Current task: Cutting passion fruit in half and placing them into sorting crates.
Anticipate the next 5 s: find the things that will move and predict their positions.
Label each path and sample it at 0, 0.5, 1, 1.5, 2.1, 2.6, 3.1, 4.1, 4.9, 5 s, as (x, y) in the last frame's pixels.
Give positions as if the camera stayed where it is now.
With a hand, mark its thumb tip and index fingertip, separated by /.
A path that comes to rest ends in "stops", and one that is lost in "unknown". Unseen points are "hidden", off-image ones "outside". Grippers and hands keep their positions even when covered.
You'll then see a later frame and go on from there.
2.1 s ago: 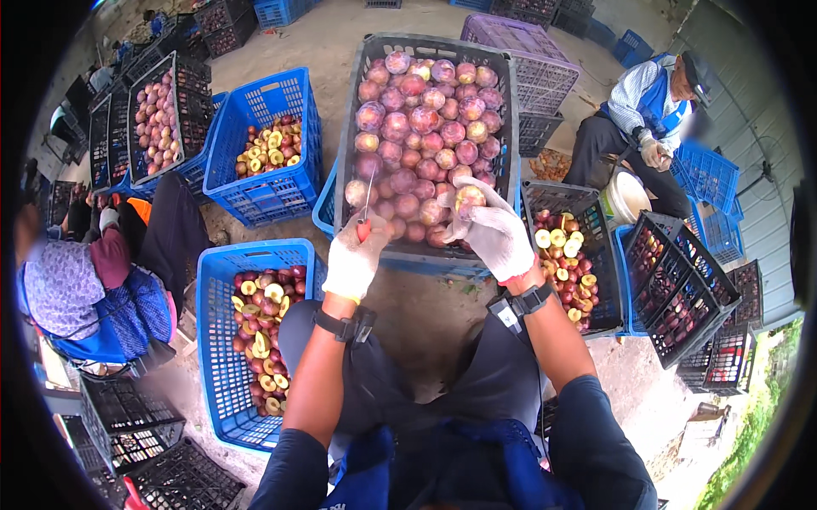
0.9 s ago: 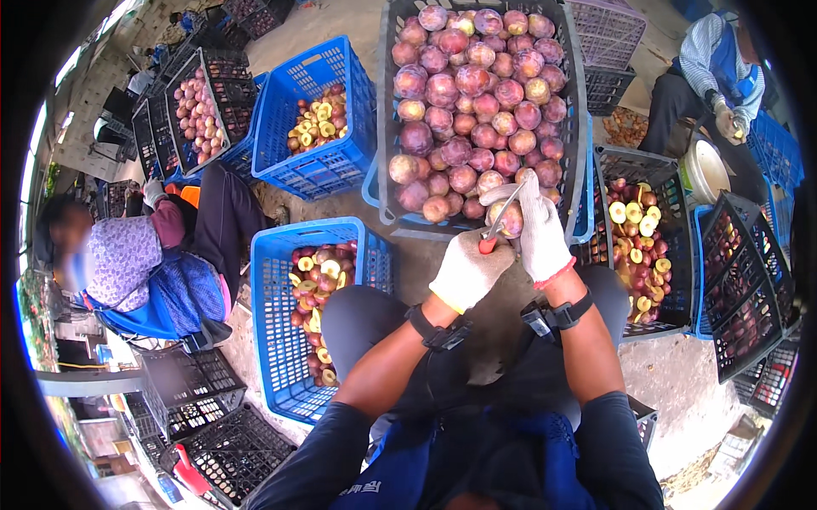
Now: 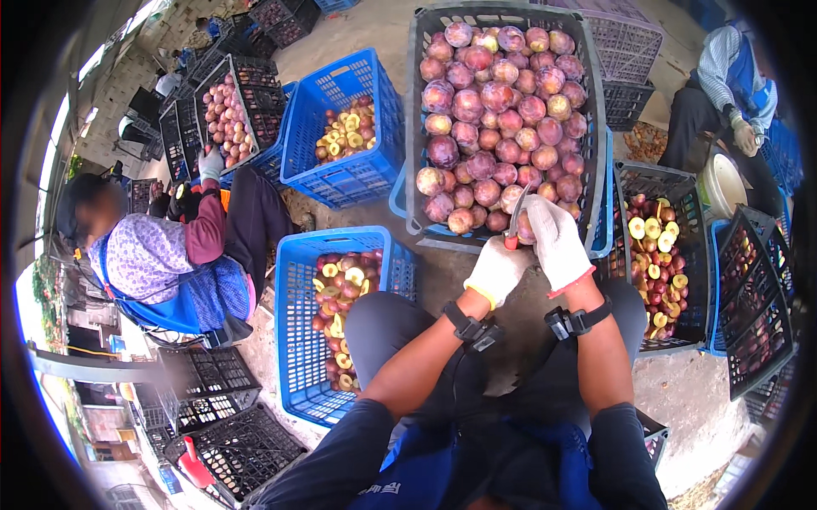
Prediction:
curved knife with red handle: (513, 227) (517, 237) (493, 234) (519, 239) (514, 242) (520, 242) (521, 241) hidden (529, 251) (536, 253)
red-yellow round fruit: (529, 226) (520, 243) (546, 218) (538, 214) (517, 229) (534, 227) (538, 233) (532, 238) (550, 240) (562, 240)
left hand: (532, 255)/(529, 252) (533, 284)/(532, 280) (515, 256)/(517, 254) (517, 256)/(523, 248) (520, 244)/(521, 234) (527, 253)/(530, 245) (527, 264)/(532, 258) (518, 253)/(524, 249) (536, 268)/(538, 265) (537, 271)/(537, 269)
right hand: (530, 204)/(522, 219) (499, 269)/(504, 235) (581, 207)/(533, 194) (580, 197)/(528, 186) (494, 243)/(500, 211) (512, 249)/(516, 208) (516, 260)/(533, 212) (504, 258)/(527, 214) (527, 263)/(547, 216) (536, 267)/(559, 218)

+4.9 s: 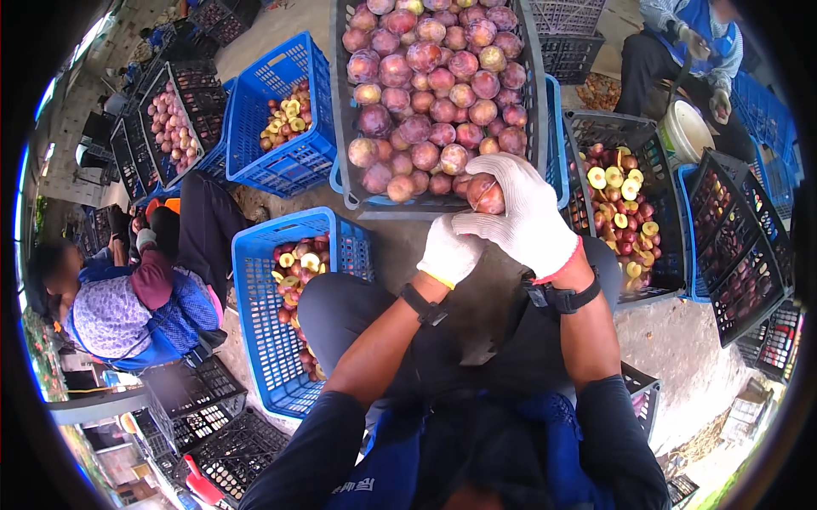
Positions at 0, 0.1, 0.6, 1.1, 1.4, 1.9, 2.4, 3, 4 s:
curved knife with red handle: (474, 210) (483, 212) (442, 198) (447, 206) (464, 212) (430, 191) (465, 207) (387, 182) (373, 234)
red-yellow round fruit: (486, 194) (501, 193) (562, 173) (467, 195) (457, 206) (441, 197) (456, 199) hidden (475, 264)
left hand: (483, 228)/(486, 224) (486, 232)/(487, 229) (477, 216)/(480, 204) (469, 209)/(455, 176) (469, 216)/(450, 190) (448, 197)/(435, 188) (460, 203)/(441, 193) (410, 179)/(418, 185) (415, 242)/(447, 257)
right hand: (464, 222)/(479, 168) (475, 226)/(493, 168) (582, 155)/(542, 157) (480, 169)/(459, 182) (464, 161)/(447, 190) (450, 178)/(433, 173) (452, 173)/(439, 175) (416, 181)/(415, 177) (525, 198)/(466, 240)

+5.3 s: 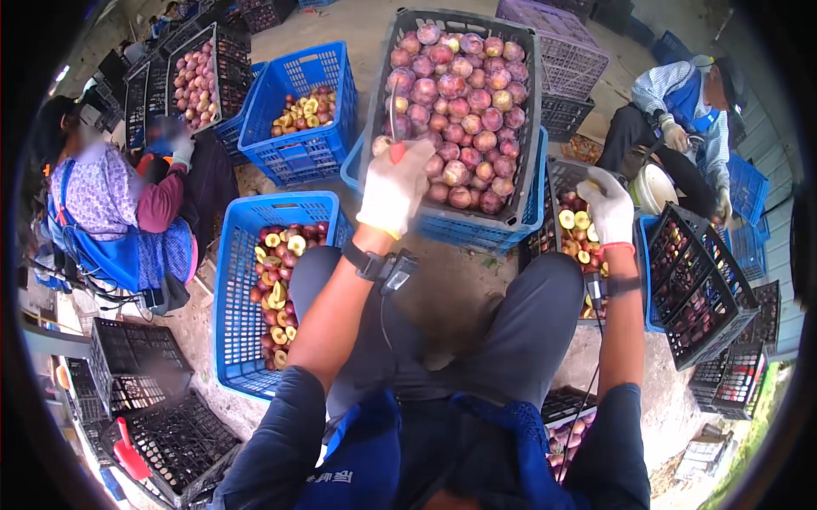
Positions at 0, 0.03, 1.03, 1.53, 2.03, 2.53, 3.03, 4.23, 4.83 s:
curved knife with red handle: (394, 134) (387, 138) (420, 159) (466, 198) (472, 208) (472, 206) (463, 186) (466, 191) (459, 187)
large mottled red-orange fruit: hidden hidden (467, 166) (487, 193) (493, 205) (493, 198) (505, 163) (459, 174) (444, 165)
left hand: (433, 151)/(430, 169) (424, 148)/(422, 166) (433, 185)/(439, 188) (487, 227)/(477, 219) (495, 235)/(484, 237) (481, 229)/(480, 234) (476, 206)/(479, 201) (472, 207)/(468, 210) (458, 199)/(459, 201)
right hand: (577, 186)/(583, 171) (588, 185)/(596, 171) (461, 189)/(466, 152) (469, 229)/(474, 190) (480, 239)/(485, 205) (474, 226)/(481, 199) (489, 185)/(501, 146) (441, 184)/(449, 153) (441, 160)/(439, 143)

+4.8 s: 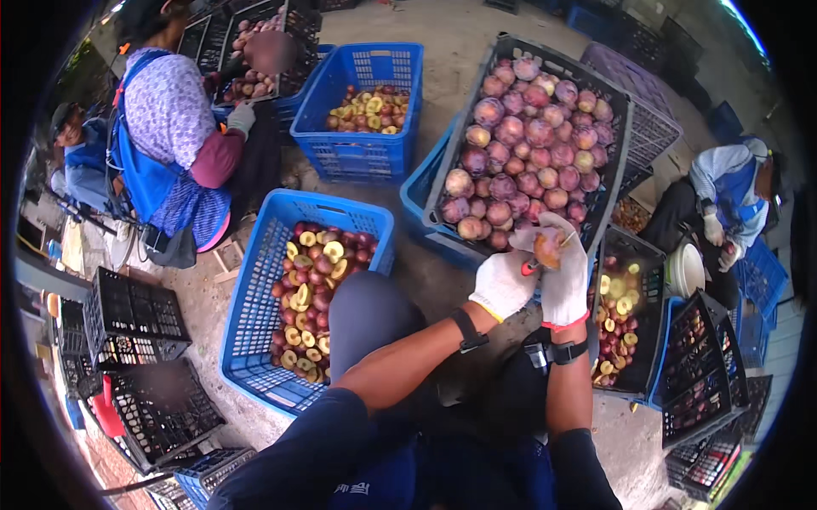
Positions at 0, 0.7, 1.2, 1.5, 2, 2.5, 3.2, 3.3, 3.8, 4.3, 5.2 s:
curved knife with red handle: (540, 259) (542, 277) (544, 266) (530, 259) (536, 271) (540, 290) (540, 248) (566, 273) (572, 261) (581, 224) (523, 183)
large mottled red-orange fruit: (550, 247) (578, 267) (575, 266) (567, 264) (571, 264) (584, 282) (601, 276) (588, 280) (571, 260) hidden hidden
left hand: (537, 271)/(535, 271) (548, 293)/(547, 286) (547, 289)/(548, 286) (533, 288)/(538, 282) (541, 289)/(540, 286) (539, 310)/(527, 317) (558, 281)/(555, 253) (575, 295)/(577, 256) (577, 272)/(562, 251) (574, 229)/(562, 200) (534, 194)/(520, 196)
right hand: (549, 242)/(545, 217) (557, 284)/(575, 245) (550, 291)/(573, 252) (543, 278)/(568, 246) (551, 279)/(568, 247) (559, 303)/(595, 262) (632, 267)/(593, 249) (621, 260)/(577, 258) (592, 237)/(568, 246) (579, 194)/(562, 198) (542, 179)/(526, 184)

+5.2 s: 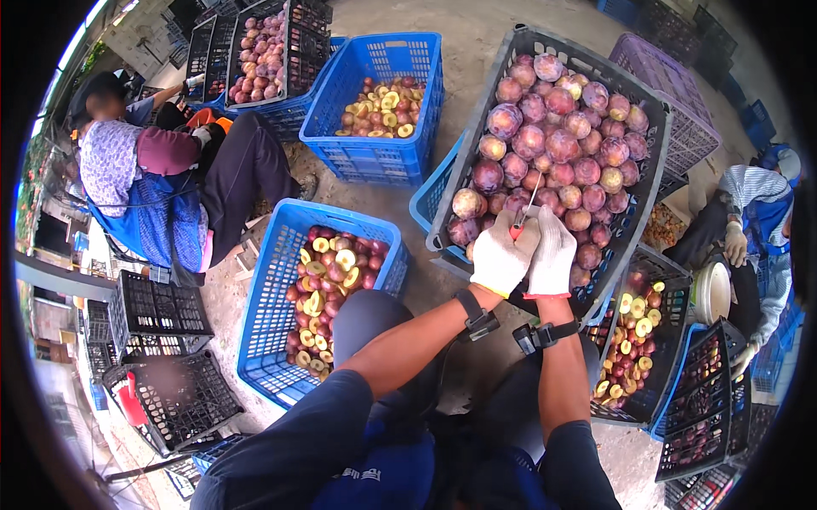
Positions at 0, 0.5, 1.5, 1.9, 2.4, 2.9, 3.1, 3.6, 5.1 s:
curved knife with red handle: (525, 214) (576, 277) (560, 260) (561, 268) (547, 234) (508, 207) (494, 205) (560, 291) (470, 211)
large mottled red-orange fruit: hidden hidden (548, 255) (552, 262) hidden hidden hidden hidden (531, 275)
left hand: (536, 229)/(521, 229) (556, 276)/(545, 255) (553, 262)/(541, 242) (558, 273)/(549, 246) (552, 243)/(535, 237) (512, 215)/(496, 222) (504, 211)/(489, 218) (545, 286)/(535, 260) (491, 231)/(508, 237)
right hand: (546, 212)/(528, 214) (562, 237)/(547, 239) (560, 222)/(547, 232) (559, 234)/(541, 248) (544, 228)/(536, 227) (532, 203)/(507, 220) (517, 204)/(501, 221) (562, 237)/(543, 233) (582, 250)/(540, 275)

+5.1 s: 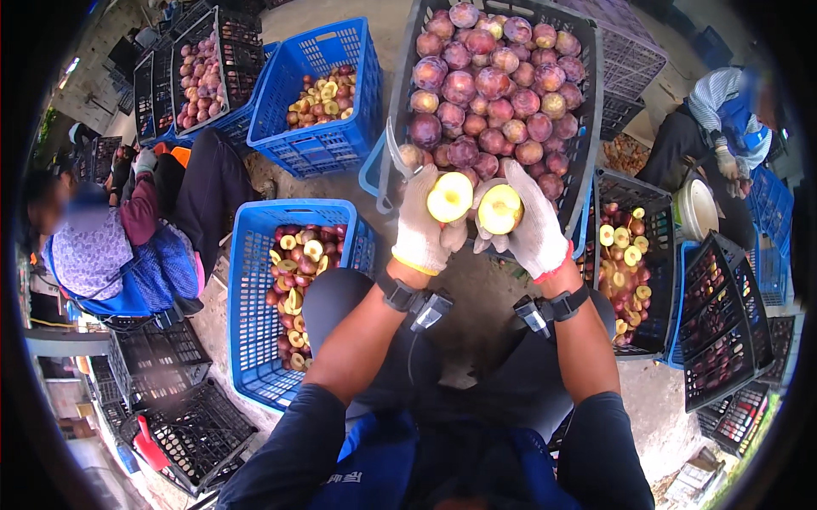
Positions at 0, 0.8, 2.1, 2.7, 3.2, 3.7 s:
curved knife with red handle: (398, 156) (227, 231) (359, 178) (464, 234) (474, 298) (453, 311)
large mottled red-orange fruit: (475, 203) (648, 209) hidden hidden hidden hidden
dark purple round fruit: hidden hidden (446, 177) (496, 274) (502, 337) (511, 339)
left hand: (423, 170)/(443, 173) (256, 229)/(263, 235) (390, 186)/(394, 197) (485, 271)/(488, 262) (484, 343)/(492, 322) (465, 347)/(471, 329)
right hand: (520, 164)/(483, 199) (659, 202)/(641, 190) (440, 200)/(446, 151) (476, 302)/(495, 243) (483, 368)/(495, 323) (488, 368)/(509, 319)

